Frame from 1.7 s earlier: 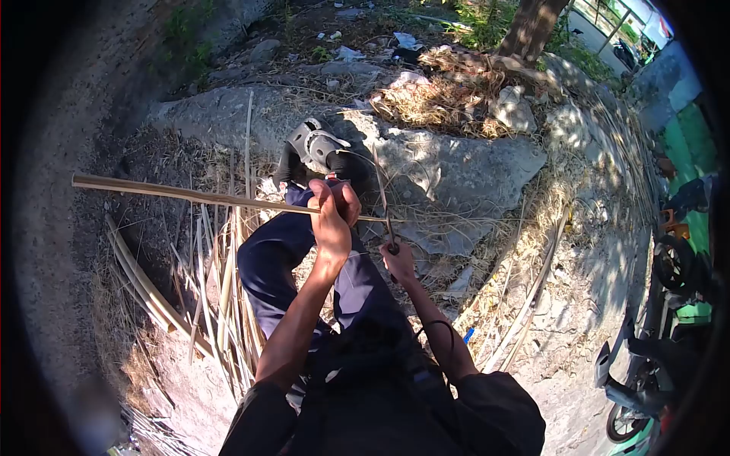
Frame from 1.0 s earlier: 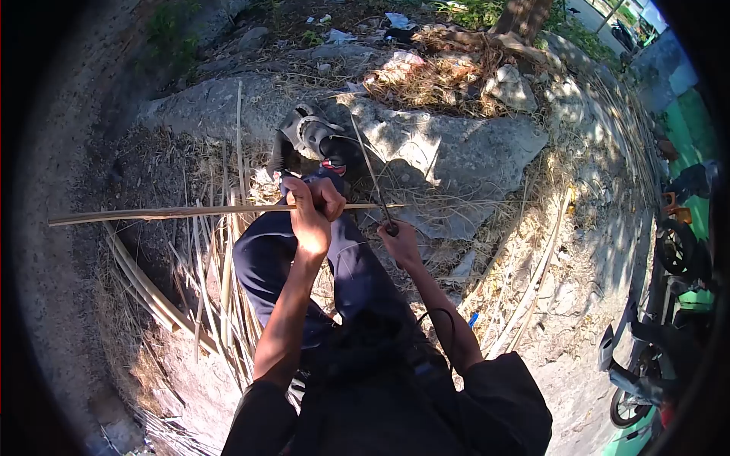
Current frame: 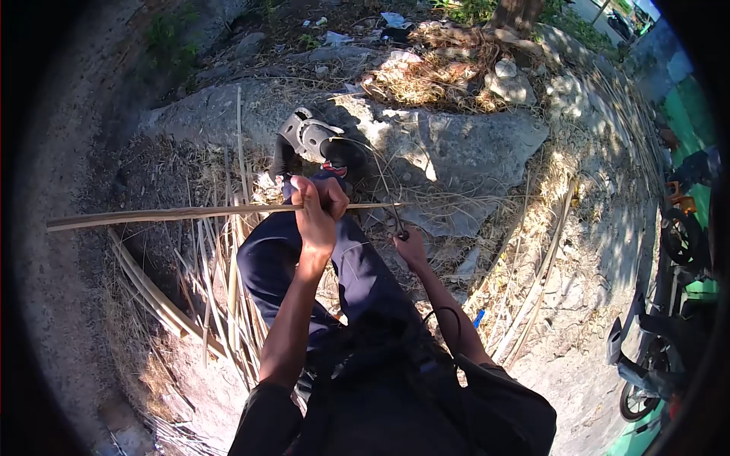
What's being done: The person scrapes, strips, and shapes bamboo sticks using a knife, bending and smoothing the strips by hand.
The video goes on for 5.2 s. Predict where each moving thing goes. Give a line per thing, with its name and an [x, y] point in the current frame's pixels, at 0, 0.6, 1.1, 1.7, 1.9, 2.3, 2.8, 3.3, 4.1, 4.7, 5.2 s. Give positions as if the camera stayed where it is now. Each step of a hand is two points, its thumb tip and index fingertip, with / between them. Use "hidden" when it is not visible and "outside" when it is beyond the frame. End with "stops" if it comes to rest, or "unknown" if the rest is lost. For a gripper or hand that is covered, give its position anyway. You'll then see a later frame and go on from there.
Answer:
long thin bamboo strip: [226, 210] [225, 211] [235, 218] [228, 217] [222, 215] [221, 214] [231, 218] [222, 220] [225, 259] [184, 296] [183, 370]
long knife with dark handle: [389, 196] [402, 198] [416, 211] [420, 230] [419, 230] [421, 236] [423, 234] [421, 234] [424, 244] [422, 237] [422, 231]
left hand: [294, 181]/[328, 211] [286, 185]/[323, 218] [295, 180]/[329, 219] [278, 187]/[314, 219] [275, 186]/[313, 217] [272, 183]/[309, 212] [272, 185]/[309, 214] [259, 189]/[296, 218] [192, 344]/[195, 339] [197, 405]/[200, 402] [148, 445]/[158, 437]
right hand: [394, 235]/[398, 238] [408, 239]/[411, 240] [418, 250]/[421, 252] [417, 265]/[422, 271] [416, 267]/[420, 273] [421, 264]/[423, 268] [425, 260]/[427, 266] [425, 260]/[426, 268] [428, 288]/[431, 277] [435, 301]/[435, 294] [440, 304]/[436, 299]

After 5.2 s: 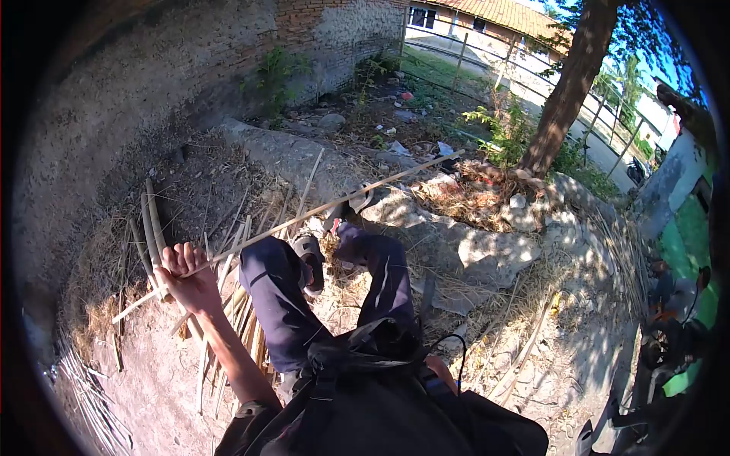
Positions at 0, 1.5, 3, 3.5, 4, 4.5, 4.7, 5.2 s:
long thin bamboo strip: [291, 222] [414, 143] [407, 154] [401, 171] [382, 192] [398, 144] [387, 183] [396, 130]
left hand: [150, 266]/[174, 267] [336, 295]/[325, 280] [396, 219]/[395, 223] [394, 229]/[398, 232] [392, 237]/[389, 243] [390, 225]/[390, 229] [393, 226]/[394, 238] [392, 235]/[394, 239]
right hand: [423, 364]/[421, 359] [435, 186]/[427, 187] [405, 193]/[400, 192] [397, 197]/[395, 202] [385, 215]/[380, 218] [391, 195]/[386, 194] [391, 204]/[384, 207] [390, 193]/[382, 203]

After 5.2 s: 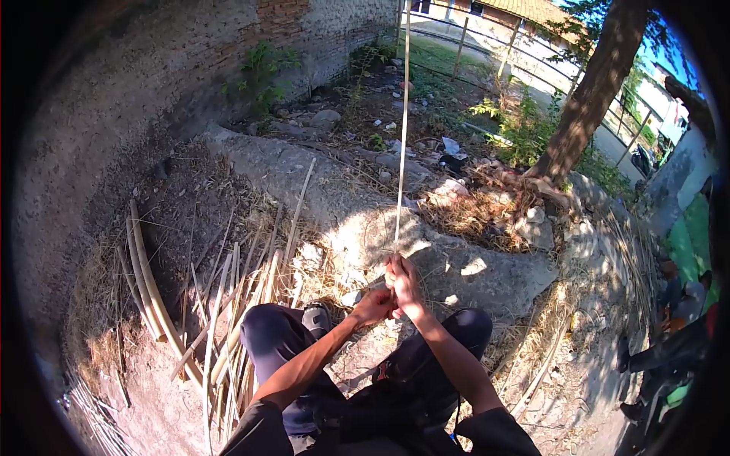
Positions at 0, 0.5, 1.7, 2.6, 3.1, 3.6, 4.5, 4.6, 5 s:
long thin bamboo strip: [403, 160] [402, 155] [382, 182] [239, 239] [272, 271] [269, 277] [270, 302] [279, 296] [297, 263]
left hand: [401, 302]/[402, 306] [401, 302]/[403, 306] [402, 306]/[403, 313] [295, 251]/[293, 220] [324, 267]/[328, 262] [327, 270]/[329, 266] [311, 278]/[313, 272] [313, 274]/[315, 267] [313, 255]/[314, 243]
right hand: [398, 255]/[387, 266] [400, 251]/[391, 264] [391, 259]/[378, 259] [387, 266]/[382, 271] [464, 254]/[463, 246] [433, 361]/[442, 360] [428, 366]/[438, 366] [433, 365]/[443, 365] [416, 356]/[426, 356]

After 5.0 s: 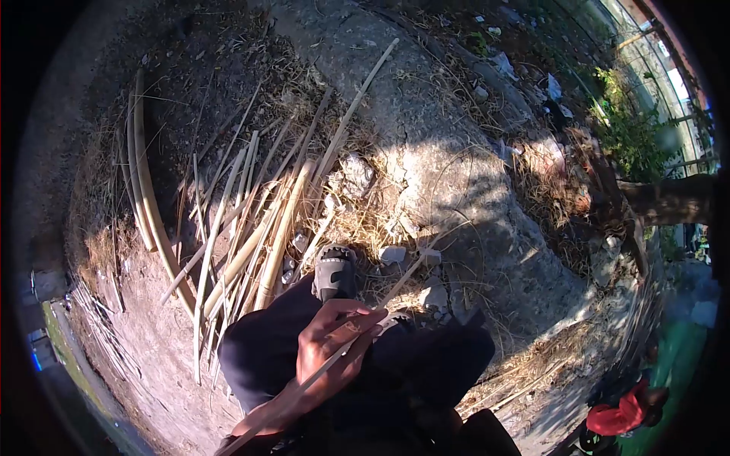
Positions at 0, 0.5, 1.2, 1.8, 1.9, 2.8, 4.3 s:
long thin bamboo strip: [342, 351] [230, 366] [298, 386] [298, 417] [286, 407] [279, 436] outside
long knife with dark handle: hidden hidden [543, 379] [441, 305] [433, 299] [402, 290] [407, 309]
left hand: [376, 327]/[385, 312] [376, 358]/[378, 346] [398, 361]/[397, 347] [381, 385]/[376, 373] [377, 380]/[375, 370] [395, 418]/[385, 383] outside
right hand: [435, 351]/[444, 352] [444, 372]/[452, 369] [523, 404]/[525, 400] [445, 355]/[460, 345] [431, 351]/[445, 340] [404, 343]/[412, 335] [408, 355]/[412, 350]

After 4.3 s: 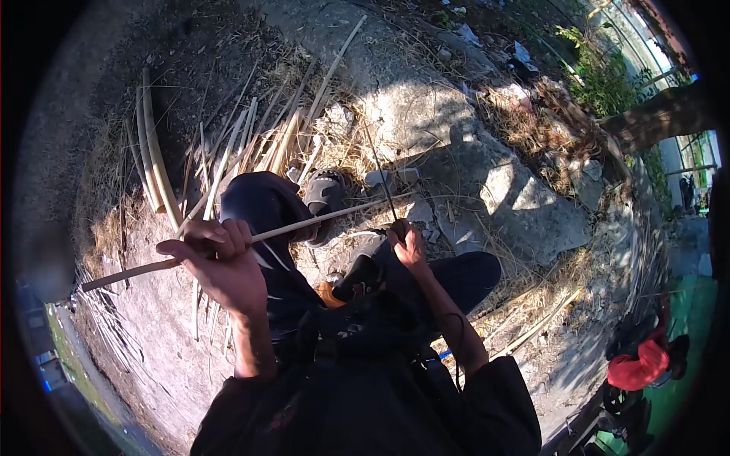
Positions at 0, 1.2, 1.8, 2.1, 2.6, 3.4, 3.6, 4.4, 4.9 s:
long thin bamboo strip: [260, 237] [283, 238] [280, 243] [280, 246] [277, 240] [275, 236] [273, 238] [256, 208] [244, 77]
long knife with dark handle: [383, 182] [383, 191] [375, 188] [382, 184] [380, 181] [380, 183] [385, 180] [385, 176] [397, 172]
left hand: [158, 253]/[218, 240] [175, 285]/[249, 288] [184, 282]/[250, 296] [186, 284]/[249, 299] [179, 273]/[245, 286] [176, 266]/[240, 283] [178, 268]/[236, 285] [162, 215]/[217, 240] [164, 34]/[213, 83]
right hand: [391, 232]/[394, 228] [391, 227]/[398, 229] [393, 230]/[398, 229] [396, 227]/[399, 228] [392, 228]/[396, 229] [394, 227]/[398, 228] [396, 225]/[399, 224] [392, 219]/[399, 225] [407, 212]/[402, 225]

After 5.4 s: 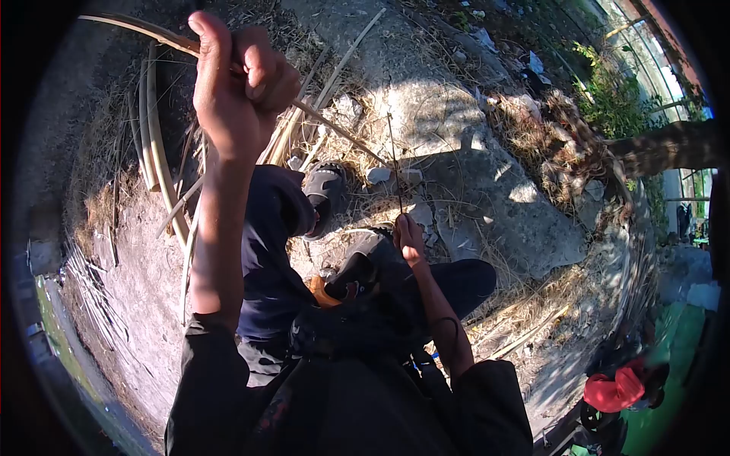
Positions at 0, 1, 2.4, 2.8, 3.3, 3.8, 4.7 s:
long thin bamboo strip: [260, 76] [255, 102] [256, 107] [253, 72] [254, 64] [242, 79] [253, 93]
long knife with dark handle: [396, 173] [414, 174] [385, 182] [396, 169] [371, 155] [375, 162] [383, 169]
right hand: [402, 216]/[397, 229] [414, 211]/[409, 227] [386, 230]/[389, 237] [394, 222]/[397, 229] [367, 208]/[373, 212] [373, 215]/[376, 217] [382, 217]/[384, 222]

